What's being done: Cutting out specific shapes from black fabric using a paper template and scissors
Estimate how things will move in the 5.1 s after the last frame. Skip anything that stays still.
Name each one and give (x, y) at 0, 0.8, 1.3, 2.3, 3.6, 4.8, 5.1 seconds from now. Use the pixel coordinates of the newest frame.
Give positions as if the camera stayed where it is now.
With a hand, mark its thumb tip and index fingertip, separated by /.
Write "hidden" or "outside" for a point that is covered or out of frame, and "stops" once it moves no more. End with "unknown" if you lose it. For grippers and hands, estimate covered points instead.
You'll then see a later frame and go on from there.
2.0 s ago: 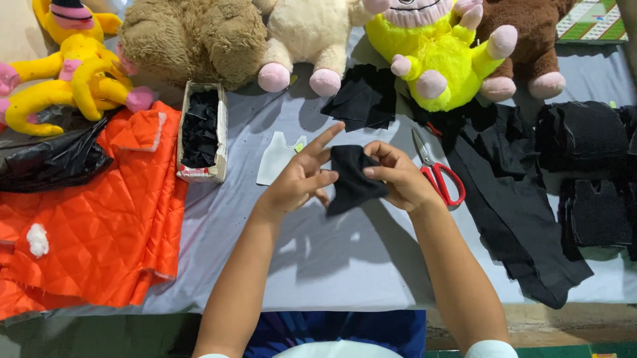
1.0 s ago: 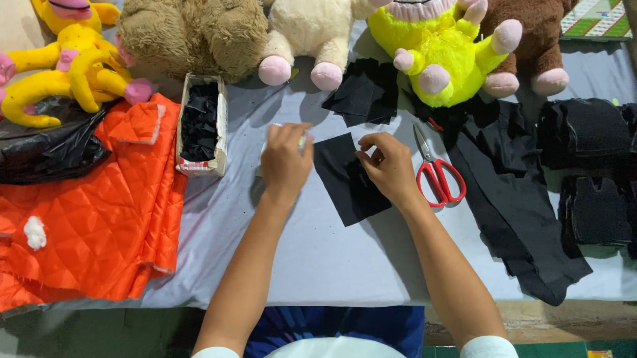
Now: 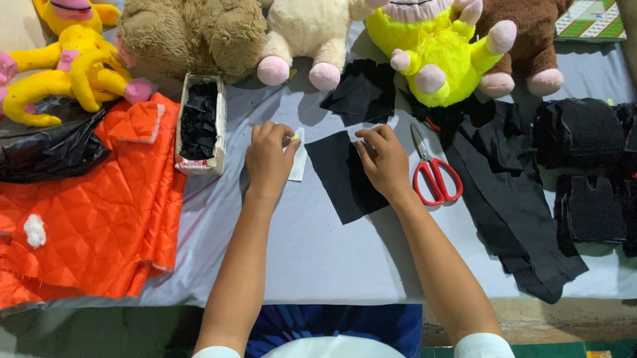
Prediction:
white paper template: (296, 162) (296, 162) (281, 145) (347, 172) (343, 174) (348, 159) (383, 137)
small green tailor's chalk: (297, 136) (367, 134) (370, 131) hidden hidden hidden hidden
left hand: (297, 142)/(292, 138) (295, 135)/(284, 118) (269, 122)/(261, 106) (315, 135)/(305, 126) (323, 163)/(316, 143) (325, 139)/(319, 141) (335, 161)/(329, 146)
right hand: (358, 141)/(356, 136) (374, 131)/(370, 128) (372, 134)/(371, 127) (360, 162)/(361, 166) (365, 163)/(364, 150) (360, 152)/(361, 147) (398, 135)/(402, 144)

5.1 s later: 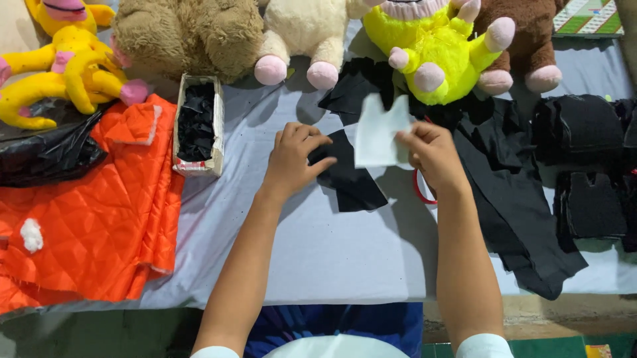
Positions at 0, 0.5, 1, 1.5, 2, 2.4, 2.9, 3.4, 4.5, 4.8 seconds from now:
black fabric rectangle: (346, 173) (325, 161) (322, 154) stops
white paper template: (382, 135) (355, 166) (341, 174) (336, 183) (339, 183) (339, 183) (339, 183) (339, 183) (339, 183) (346, 185)
left hand: (334, 160)/(329, 145) (337, 213)/(332, 200) (314, 146)/(313, 145) (321, 167)/(316, 150) (323, 169)/(317, 148) (324, 171)/(318, 149) (325, 170)/(317, 149) (325, 170)/(318, 150) (338, 182)/(337, 163) (342, 190)/(336, 161)
right hand: (398, 133)/(401, 142) (368, 160)/(374, 163) (360, 169)/(362, 172) (347, 181)/(357, 163) (360, 162)/(356, 158) (348, 184)/(343, 160) (349, 186)/(342, 159) (351, 187)/(343, 161) (381, 135)/(379, 132) (362, 157)/(367, 147)

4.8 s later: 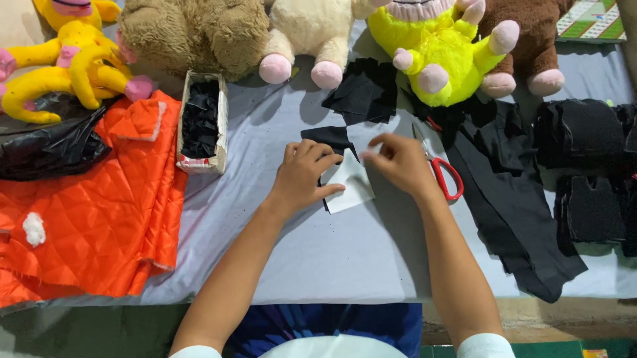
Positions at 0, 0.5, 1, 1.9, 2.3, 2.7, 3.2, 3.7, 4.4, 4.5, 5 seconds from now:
black fabric rectangle: (331, 142) (334, 174) (331, 171) (308, 143) (338, 174) (334, 179) (336, 195) (316, 166) stops
white paper template: (348, 184) (371, 148) (365, 169) (360, 190) (355, 214) (357, 228) (380, 203) (359, 165) (374, 138) (360, 154) (333, 191)
left hand: (344, 189)/(339, 161) (321, 151)/(317, 143) (331, 141)/(337, 134) (292, 122)/(293, 120) (347, 171)/(349, 167) (328, 156)/(332, 152) (333, 148)/(330, 145) (317, 131)/(311, 119) (286, 118)/(289, 117) (289, 121)/(290, 121) (300, 130)/(298, 128)
right hand: (365, 156)/(370, 147) (379, 140)/(381, 140) (370, 156)/(371, 153) (365, 181)/(363, 180) (350, 198)/(358, 200) (352, 212)/(350, 220) (380, 187)/(375, 189) (361, 161)/(365, 151) (386, 128)/(389, 130) (361, 147)/(370, 140) (341, 186)/(348, 166)

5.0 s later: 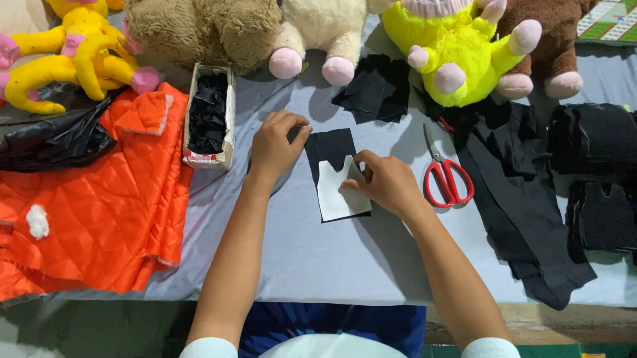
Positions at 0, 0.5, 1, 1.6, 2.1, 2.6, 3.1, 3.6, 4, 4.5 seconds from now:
black fabric rectangle: (333, 157) (333, 157) (327, 168) (345, 200) (343, 226) (368, 194) (353, 165) (325, 188) (340, 175) (337, 171)
white paper template: (341, 191) (342, 190) (353, 180) (371, 193) (367, 186) (389, 156) (363, 192) (362, 221) (368, 206) (366, 204)
left hand: (310, 128)/(308, 126) (314, 133)/(309, 126) (326, 144)/(320, 142) (358, 176)/(370, 163) (351, 188)/(368, 171) (341, 160)/(350, 157) (335, 123)/(344, 132) (318, 150)/(325, 151) (330, 134)/(337, 131) (320, 130)/(341, 124)
right hand: (350, 185)/(357, 165) (357, 171)/(364, 157) (360, 174)/(365, 172) (364, 174)/(364, 168) (364, 169)/(360, 157) (391, 138)/(388, 139) (358, 172)/(358, 176) (356, 204)/(352, 205) (365, 192)/(363, 190) (363, 190)/(362, 188)

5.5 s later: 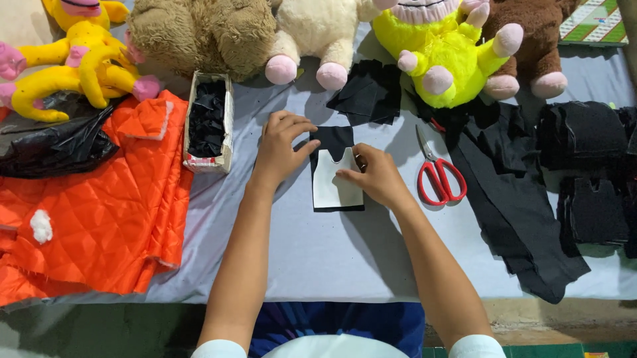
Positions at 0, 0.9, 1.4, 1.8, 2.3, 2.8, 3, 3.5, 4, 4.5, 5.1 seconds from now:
small green tailor's chalk: hidden hidden hidden hidden (403, 137) (400, 141) (378, 141) hidden hidden hidden (360, 207)
left hand: (319, 141)/(316, 131) (320, 148)/(316, 133) (321, 148)/(316, 132) (343, 162)/(343, 149) (348, 197)/(349, 174) (348, 196)/(349, 175) (343, 194)/(349, 176) (314, 203)/(346, 179) stops
right hand: (340, 173)/(347, 157) (342, 179)/(348, 152) (340, 179)/(349, 152) (380, 138)/(380, 132) (393, 146)/(393, 130) (384, 141)/(389, 137) (378, 141)/(381, 137) (369, 166)/(361, 155) (322, 210)/(316, 208) (345, 210)/(339, 208) (371, 207)/(365, 206)

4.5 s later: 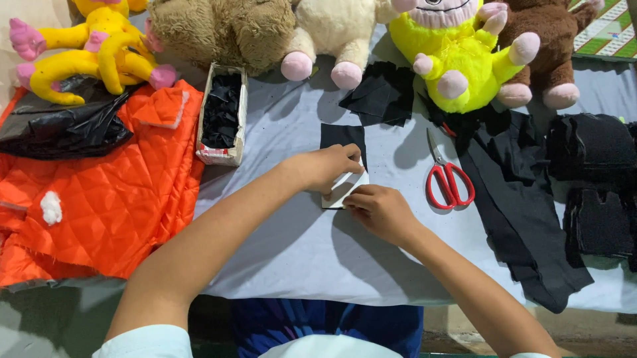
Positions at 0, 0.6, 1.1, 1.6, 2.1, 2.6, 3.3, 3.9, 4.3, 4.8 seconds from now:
small green tailor's chalk: hidden (368, 206) (378, 200) (371, 204) (372, 180) (374, 163) (365, 164) (365, 142) (364, 146) (357, 151)
left hand: (318, 200)/(353, 178) (318, 198)/(352, 178) (346, 197)/(356, 176) (359, 203)/(357, 178) (357, 202)/(357, 177) (360, 201)/(359, 173) (356, 201)/(359, 173) (359, 203)/(359, 178) (365, 197)/(360, 177) (367, 196)/(361, 181)
right hand: (353, 207)/(347, 205) (378, 206)/(373, 205) (386, 201)/(381, 194) (377, 201)/(376, 198) (377, 178)/(376, 176) (381, 164)/(377, 156) (372, 164)/(369, 160) (372, 137)/(371, 133) (370, 146)/(365, 139) (362, 148)/(357, 146)

